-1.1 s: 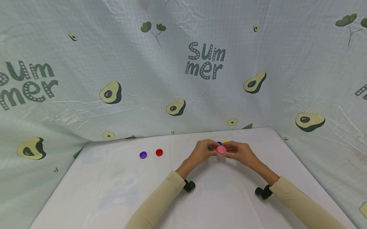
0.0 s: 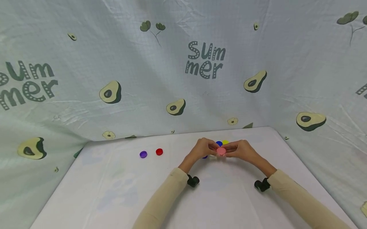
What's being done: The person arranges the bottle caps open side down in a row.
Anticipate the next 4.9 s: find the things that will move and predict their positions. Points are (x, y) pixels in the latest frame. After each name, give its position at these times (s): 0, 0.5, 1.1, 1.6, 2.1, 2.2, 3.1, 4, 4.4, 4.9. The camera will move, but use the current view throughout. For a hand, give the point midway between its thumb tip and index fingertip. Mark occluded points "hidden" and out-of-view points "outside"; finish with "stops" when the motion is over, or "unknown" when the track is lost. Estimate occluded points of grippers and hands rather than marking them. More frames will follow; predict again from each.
left hand: (217, 152) (217, 151) (217, 152) (217, 154) (218, 154) (217, 154) (164, 149) (156, 152) stops
right hand: (221, 152) (221, 151) (222, 152) (221, 153) (221, 153) (221, 153) (199, 151) (161, 151) stops

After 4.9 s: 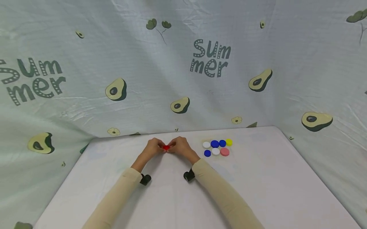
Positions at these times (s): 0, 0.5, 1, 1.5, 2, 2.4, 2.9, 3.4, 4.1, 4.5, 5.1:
red bottle cap: (166, 148) (167, 144) (174, 136) (182, 138) (192, 138) (198, 140) (204, 139) (213, 138) (227, 138) (233, 141) (238, 142)
left hand: (163, 149) (164, 145) (171, 137) (178, 138) (188, 139) (194, 140) (199, 138) (208, 139) (223, 139) (229, 142) (234, 144)
right hand: (165, 149) (166, 146) (173, 138) (181, 140) (192, 140) (197, 141) (203, 141) (212, 141) (226, 141) (232, 143) (237, 145)

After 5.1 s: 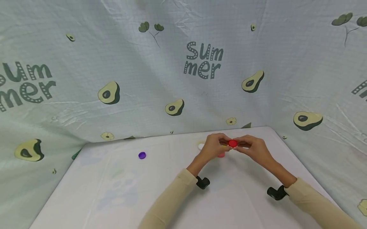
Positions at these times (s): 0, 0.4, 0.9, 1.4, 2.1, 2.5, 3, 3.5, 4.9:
red bottle cap: (233, 143) (233, 144) (231, 145) (229, 146) (229, 148) stops
left hand: (229, 145) (229, 145) (227, 146) (225, 148) (225, 148) (225, 149) (224, 150) (222, 149) (136, 153)
right hand: (232, 146) (232, 145) (229, 146) (228, 148) (228, 149) (227, 149) (227, 149) (228, 148) (157, 154)

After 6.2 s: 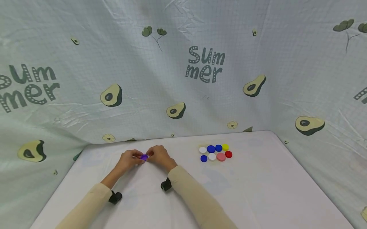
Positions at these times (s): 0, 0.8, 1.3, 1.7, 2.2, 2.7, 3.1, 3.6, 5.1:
purple bottle cap: (144, 157) (149, 154) (161, 154) (171, 155) (181, 160) (192, 161) (201, 157) (207, 156) (204, 162)
left hand: (141, 159) (147, 155) (159, 155) (168, 155) (178, 160) (189, 162) (197, 157) (203, 155) (200, 163)
right hand: (145, 157) (149, 154) (161, 155) (170, 156) (180, 161) (192, 163) (200, 158) (207, 156) (204, 164)

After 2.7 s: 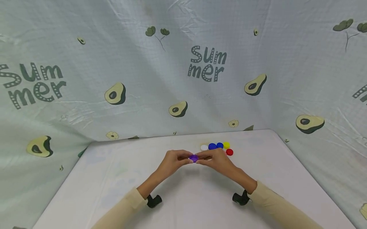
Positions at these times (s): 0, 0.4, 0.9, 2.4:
purple bottle cap: (194, 158) (203, 154) (208, 153) (206, 160)
left hand: (191, 159) (198, 154) (204, 153) (201, 161)
right hand: (193, 160) (201, 155) (208, 153) (206, 161)

